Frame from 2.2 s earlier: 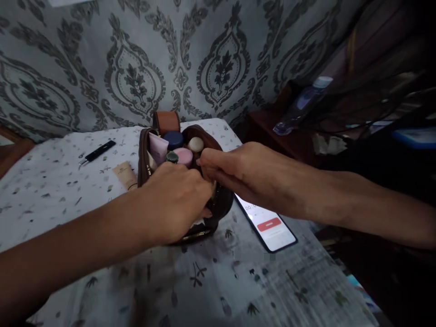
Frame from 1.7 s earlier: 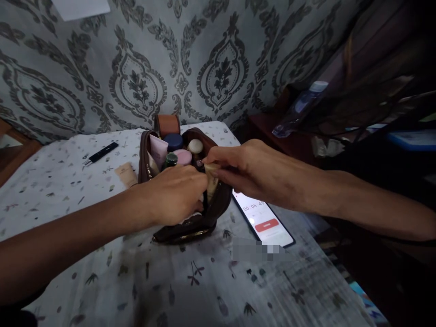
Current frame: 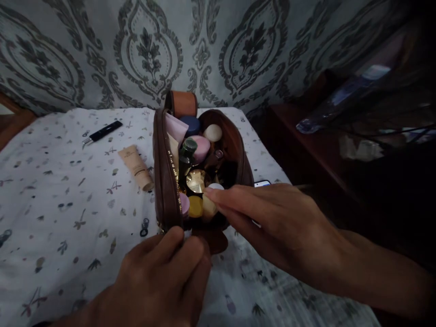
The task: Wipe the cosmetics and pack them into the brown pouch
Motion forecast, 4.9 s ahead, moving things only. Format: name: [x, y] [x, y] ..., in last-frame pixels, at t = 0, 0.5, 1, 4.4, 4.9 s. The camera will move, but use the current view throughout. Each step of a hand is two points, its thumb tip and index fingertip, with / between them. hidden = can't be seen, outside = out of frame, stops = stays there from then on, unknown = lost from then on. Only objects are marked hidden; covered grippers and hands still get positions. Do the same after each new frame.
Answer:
small yellowish-beige tube: [209, 207] [210, 206] [209, 205] [216, 195] [216, 195]
left hand: [198, 257]/[202, 265] [198, 242]/[206, 234] [194, 242]/[204, 232] unknown
right hand: [224, 206]/[214, 215] [227, 206]/[204, 199] [224, 197]/[215, 206] [244, 202]/[215, 179] [251, 240]/[231, 230]

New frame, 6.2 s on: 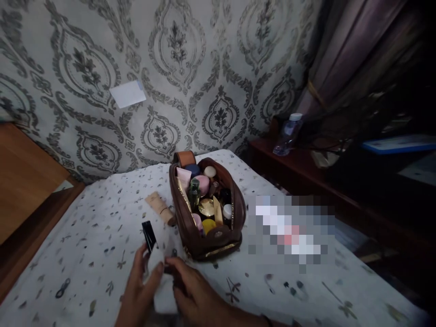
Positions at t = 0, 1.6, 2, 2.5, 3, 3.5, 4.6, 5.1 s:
white wipe: [162, 282] hidden [150, 291] [152, 279] [157, 277] [160, 267] [160, 276] [160, 279]
black tube with silver cap: [150, 238] [161, 273] [162, 283] [160, 270] [167, 271] [168, 269] [169, 274] [170, 274]
round pink container: [202, 183] [202, 183] [202, 183] [202, 183] [203, 177] [205, 169] [210, 216] [201, 213]
right hand: [170, 292]/[158, 264] [175, 299]/[165, 292] [175, 322]/[159, 319] [209, 181]/[204, 177] [202, 186]/[204, 182] [201, 172]/[206, 173] [205, 201]/[197, 204] [207, 221]/[205, 212]

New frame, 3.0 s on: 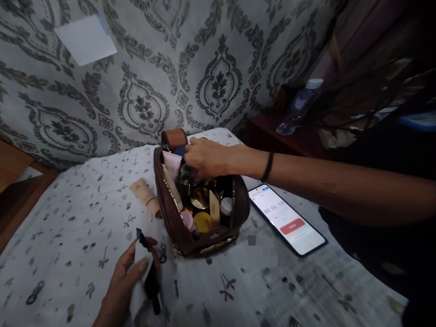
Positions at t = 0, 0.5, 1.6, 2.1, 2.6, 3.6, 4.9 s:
white wipe: [140, 283] [144, 271] [143, 283] [144, 285] [147, 284] [160, 206] hidden
black tube with silver cap: [151, 277] [153, 274] [154, 280] [156, 278] [157, 278] [183, 208] hidden
round pink container: [195, 163] [198, 152] [203, 214] [192, 208] [190, 204] stops
left hand: [149, 254]/[152, 242] [151, 254]/[154, 241] [154, 258]/[157, 245] [155, 257]/[155, 244] [156, 257]/[156, 244] [171, 169]/[179, 158] unknown
right hand: [195, 173]/[197, 168] [193, 156]/[199, 158] [198, 196]/[187, 198] [200, 219]/[197, 207] unknown

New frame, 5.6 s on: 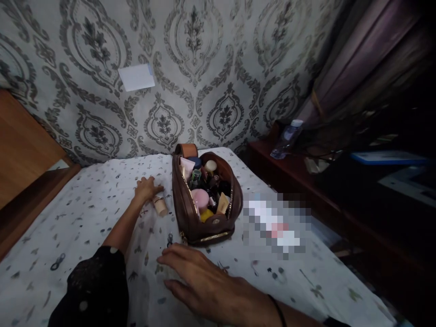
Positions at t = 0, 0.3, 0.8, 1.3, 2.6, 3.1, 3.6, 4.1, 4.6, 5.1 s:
small yellowish-beige tube: [223, 204] [223, 204] [223, 197] [208, 184] [204, 189] [204, 189] hidden hidden hidden hidden
white wipe: hidden hidden [151, 202] [151, 202] [132, 237] stops
large peach-beige tube: [159, 202] [152, 218] [151, 227] [150, 228] [140, 251] [134, 264] [132, 264] [134, 266] stops
left hand: [162, 187]/[154, 182] [155, 190]/[150, 186] [150, 191]/[147, 189] [151, 191]/[148, 190] [130, 228]/[138, 213] [137, 224]/[137, 215] [136, 227]/[137, 219] stops
right hand: [169, 283]/[156, 266] [168, 254]/[156, 242] [231, 182]/[229, 188] [212, 179]/[215, 190] [142, 257]/[140, 243] [144, 268]/[142, 262] [200, 195]/[193, 192] [197, 203]/[199, 203] [203, 188]/[201, 190] [201, 181]/[190, 172]

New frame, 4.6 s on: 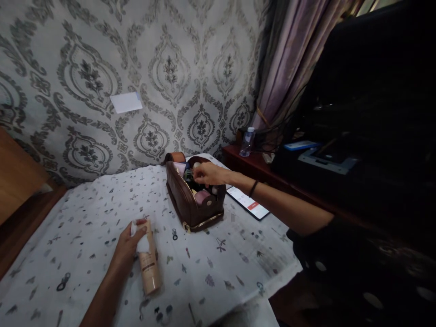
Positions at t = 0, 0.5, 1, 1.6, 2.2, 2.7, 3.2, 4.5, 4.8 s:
white wipe: [140, 239] [141, 238] [142, 238] [142, 239] [140, 239] [136, 234] hidden [120, 242] [160, 241]
large peach-beige tube: [149, 261] [148, 261] [149, 262] [149, 261] [148, 260] [148, 248] [146, 239] [146, 241] [140, 242]
right hand: [197, 181]/[195, 184] [194, 177]/[184, 172] [207, 188]/[200, 191] [196, 176]/[198, 174] [208, 187]/[201, 187] [165, 255]/[166, 238] [158, 255]/[156, 244] [161, 252]/[157, 243] [164, 251]/[163, 245]

